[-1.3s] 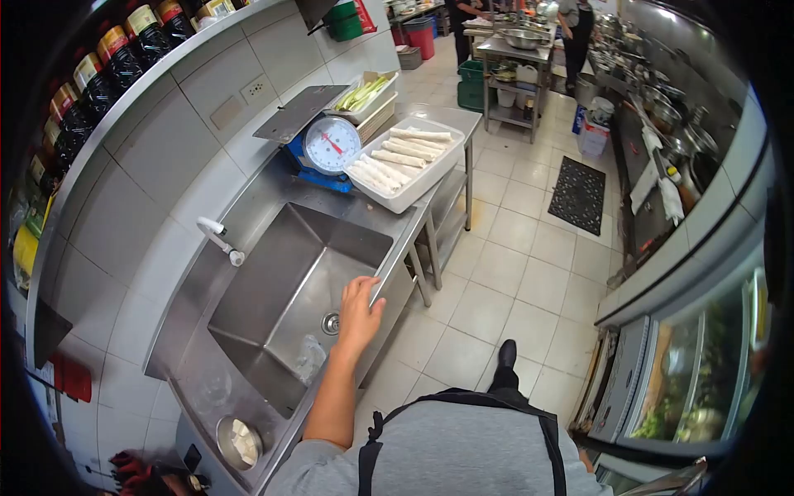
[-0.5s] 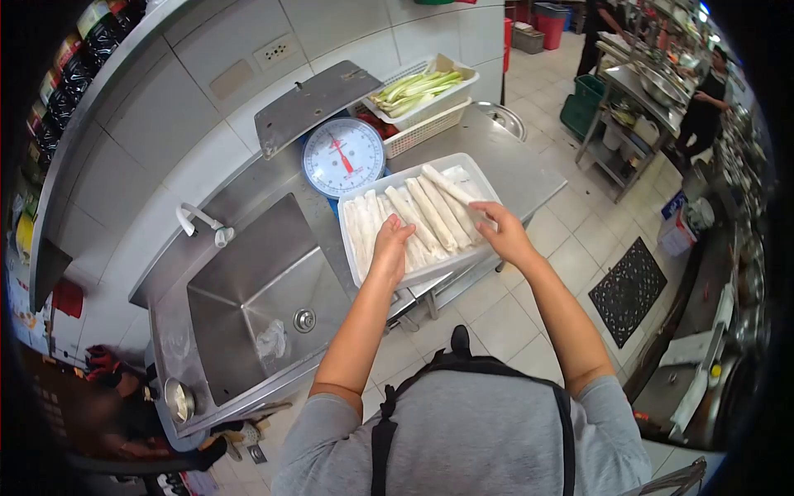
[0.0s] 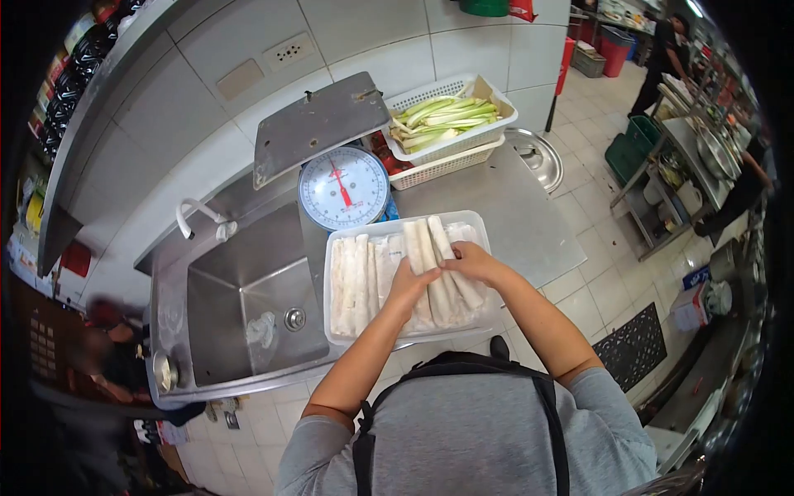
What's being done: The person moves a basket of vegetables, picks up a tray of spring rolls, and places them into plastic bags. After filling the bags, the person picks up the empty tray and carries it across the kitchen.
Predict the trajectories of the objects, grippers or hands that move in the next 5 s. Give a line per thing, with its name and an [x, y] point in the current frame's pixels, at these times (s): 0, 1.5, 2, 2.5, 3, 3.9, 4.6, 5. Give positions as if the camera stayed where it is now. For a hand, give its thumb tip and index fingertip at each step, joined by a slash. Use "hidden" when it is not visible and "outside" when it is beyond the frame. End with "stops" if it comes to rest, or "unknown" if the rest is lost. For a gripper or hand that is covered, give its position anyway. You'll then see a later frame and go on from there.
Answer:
white basket of green onions: [447, 119] [446, 114] [470, 58] [469, 101] [457, 115] [459, 109] stops
left hand: [438, 271]/[429, 256] [406, 297]/[388, 273] [405, 294]/[393, 275] [402, 291]/[390, 273] [401, 292]/[389, 275] [404, 294]/[389, 278] [416, 283]/[383, 265] [438, 265]/[424, 256]
right hand: [442, 265]/[444, 256] [469, 125]/[459, 135] [508, 70]/[495, 79] [503, 79]/[506, 81] [480, 95]/[482, 101] [404, 153]/[405, 135] [453, 257]/[445, 234] [434, 265]/[427, 253]

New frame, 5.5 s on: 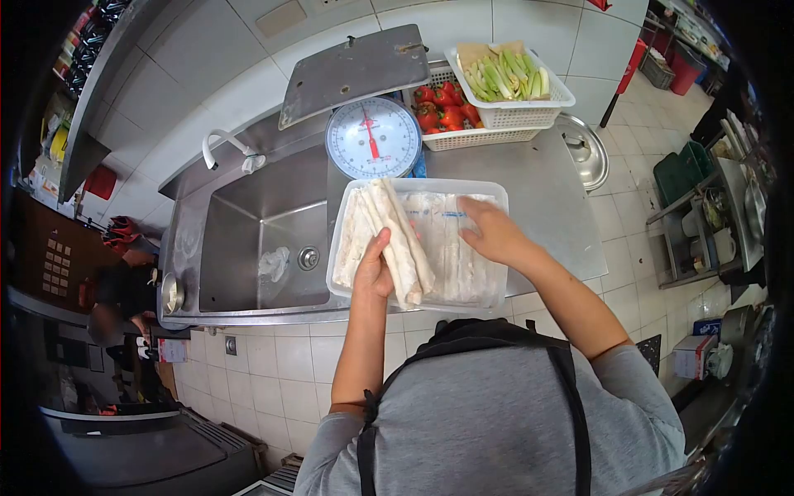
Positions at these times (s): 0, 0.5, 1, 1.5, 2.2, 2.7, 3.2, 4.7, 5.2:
clear plastic bag with blue print: [449, 246] [449, 246] [462, 247] [426, 181] [434, 200] [445, 214] [411, 196] [534, 150] [490, 196]
left hand: [390, 229]/[402, 218] [422, 247]/[388, 206] [458, 265]/[439, 211] [412, 164]/[429, 158] [418, 155]/[420, 134] [387, 137]/[370, 101] [363, 110]/[363, 118] [447, 186]/[459, 174] [475, 215]/[466, 216]
right hand: [461, 238]/[459, 208] [465, 226]/[472, 211] [444, 209]/[441, 213] [466, 185]/[480, 116] [445, 129]/[447, 98] [445, 130]/[450, 129] [451, 215]/[444, 199] [598, 134]/[556, 114] [567, 192]/[562, 187]

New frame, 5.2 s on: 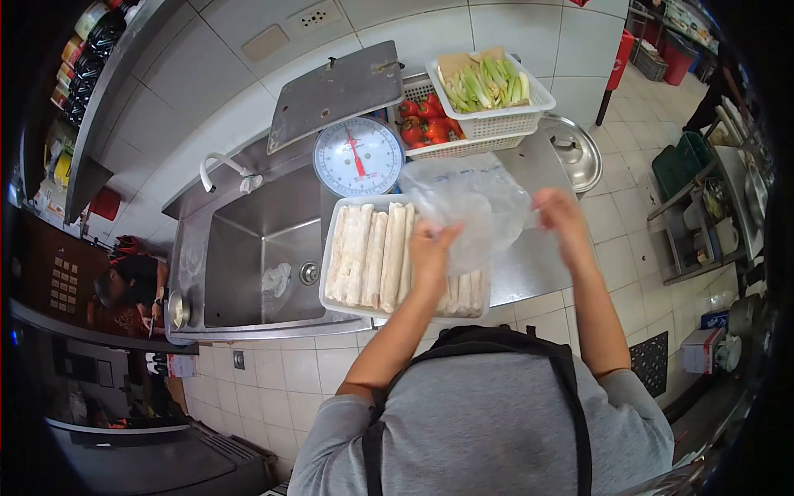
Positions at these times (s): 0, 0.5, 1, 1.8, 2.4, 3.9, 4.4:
clear plastic bag with blue print: [469, 208] [486, 216] [500, 208] [502, 210] [503, 192] [511, 218] [509, 224]
pair of white spring rolls: hidden [424, 243] [426, 238] [424, 238] [453, 253] [512, 229] [513, 233]
left hand: [456, 227]/[447, 229] [435, 238]/[429, 234] [419, 264]/[405, 231] [418, 266]/[406, 241] [475, 253]/[479, 239] [398, 262]/[387, 242] [413, 233]/[390, 212]
right hand: [547, 198]/[543, 194] [544, 205]/[544, 197] [538, 190]/[523, 175] [544, 195]/[525, 167] [506, 222]/[479, 185] [537, 219]/[513, 189] [542, 221]/[509, 184]

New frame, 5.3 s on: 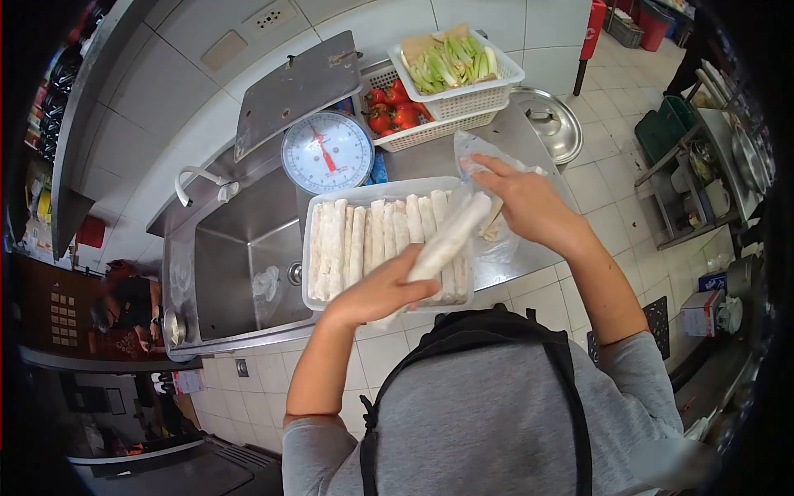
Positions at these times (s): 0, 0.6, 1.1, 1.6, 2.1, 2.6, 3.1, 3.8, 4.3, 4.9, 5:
clear plastic bag with blue print: [494, 211] [501, 194] [503, 187] [491, 195] [500, 188] stops
handful of white spring rolls: hidden [324, 244] [324, 244] [320, 241] [327, 247] [329, 248] [340, 225] [368, 230] [367, 227] [379, 221] [362, 214]
left hand: [439, 285]/[435, 262] [514, 203]/[515, 175] [350, 242]/[319, 225] [346, 236]/[322, 227] [350, 209]/[335, 200] [364, 213]/[353, 187] [367, 243]/[338, 207] [390, 257]/[366, 224] [389, 233]/[383, 216] [397, 249]/[373, 206] [386, 250]/[363, 204]
right hand: [511, 202]/[472, 168] [545, 194]/[504, 160] [506, 207]/[475, 186] [498, 209]/[471, 198] [451, 219]/[424, 207] [400, 265]/[385, 228] [382, 243]/[379, 225] [408, 218]/[410, 205] [396, 216]/[392, 206] [402, 217]/[402, 212] [401, 215]/[400, 207]

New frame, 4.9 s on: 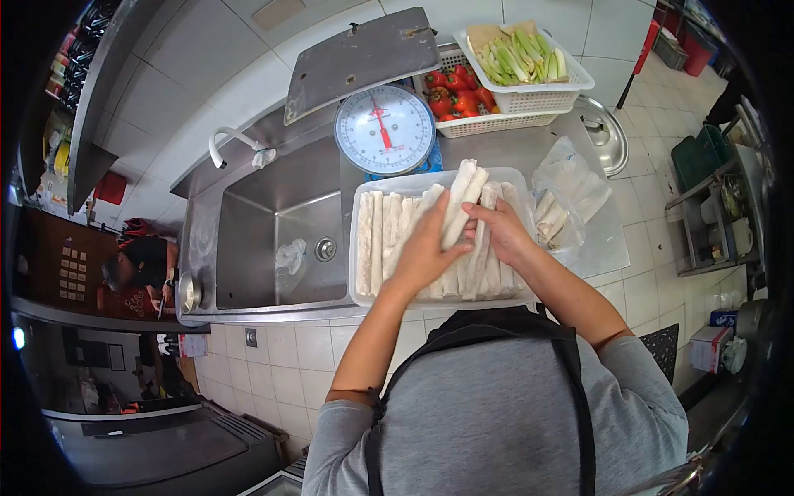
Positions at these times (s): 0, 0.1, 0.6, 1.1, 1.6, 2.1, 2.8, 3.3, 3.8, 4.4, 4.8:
clear plastic bag with blue print: [568, 196] [568, 196] [568, 196] [568, 196] [568, 196] [568, 196] [592, 196] [581, 176] [582, 183] [577, 180] [572, 187]
handful of white spring rolls: [462, 208] [451, 199] [433, 231] [411, 209] [464, 224] [460, 240] [559, 223] [566, 177] [584, 187] hidden hidden
left hand: [456, 239]/[437, 191] [445, 239]/[430, 187] [431, 263]/[445, 229] [413, 234]/[393, 196] [470, 249]/[456, 202] [466, 272]/[460, 223] [575, 186]/[584, 195] [560, 170]/[556, 157] [584, 201]/[589, 187] [578, 227]/[576, 212] [473, 242]/[476, 218]
right hand: [466, 206]/[463, 202] [468, 204]/[464, 196] [494, 206]/[494, 195] [491, 182]/[481, 185] [481, 194]/[464, 194] [562, 241]/[558, 213] [604, 239]/[583, 193] [627, 201]/[603, 151] [625, 195]/[601, 144] [579, 263]/[562, 219] [570, 252]/[560, 219]

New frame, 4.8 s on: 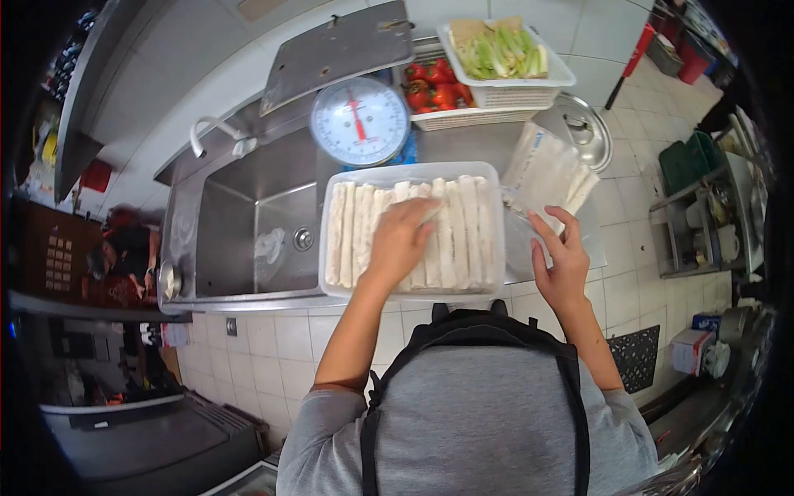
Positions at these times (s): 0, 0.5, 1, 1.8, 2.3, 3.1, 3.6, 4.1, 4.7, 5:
single white spring roll: [412, 230] [412, 230] [412, 230] [415, 250] [463, 203] [481, 214] [446, 214] [479, 202] [452, 223] [435, 232]
pair of white spring rolls: [350, 232] [350, 232] [355, 213] [391, 212] [407, 207] [373, 167] [391, 188] [413, 233] [436, 215] [423, 234]
left hand: [440, 236]/[444, 212] [361, 233]/[335, 209] [378, 235]/[359, 209] [398, 237]/[393, 205] [404, 231]/[399, 194] [392, 203]/[371, 166] [404, 219]/[383, 191] [396, 255]/[407, 233] [450, 232]/[431, 194] [443, 244]/[436, 214]
right hand: [539, 249]/[528, 215] [443, 259]/[424, 231] [443, 261]/[426, 236] [441, 252]/[433, 235] [470, 213]/[461, 203] [489, 204]/[471, 198] [462, 199]/[443, 195] [492, 194]/[479, 186] [460, 211]/[449, 203] [447, 238]/[438, 220]

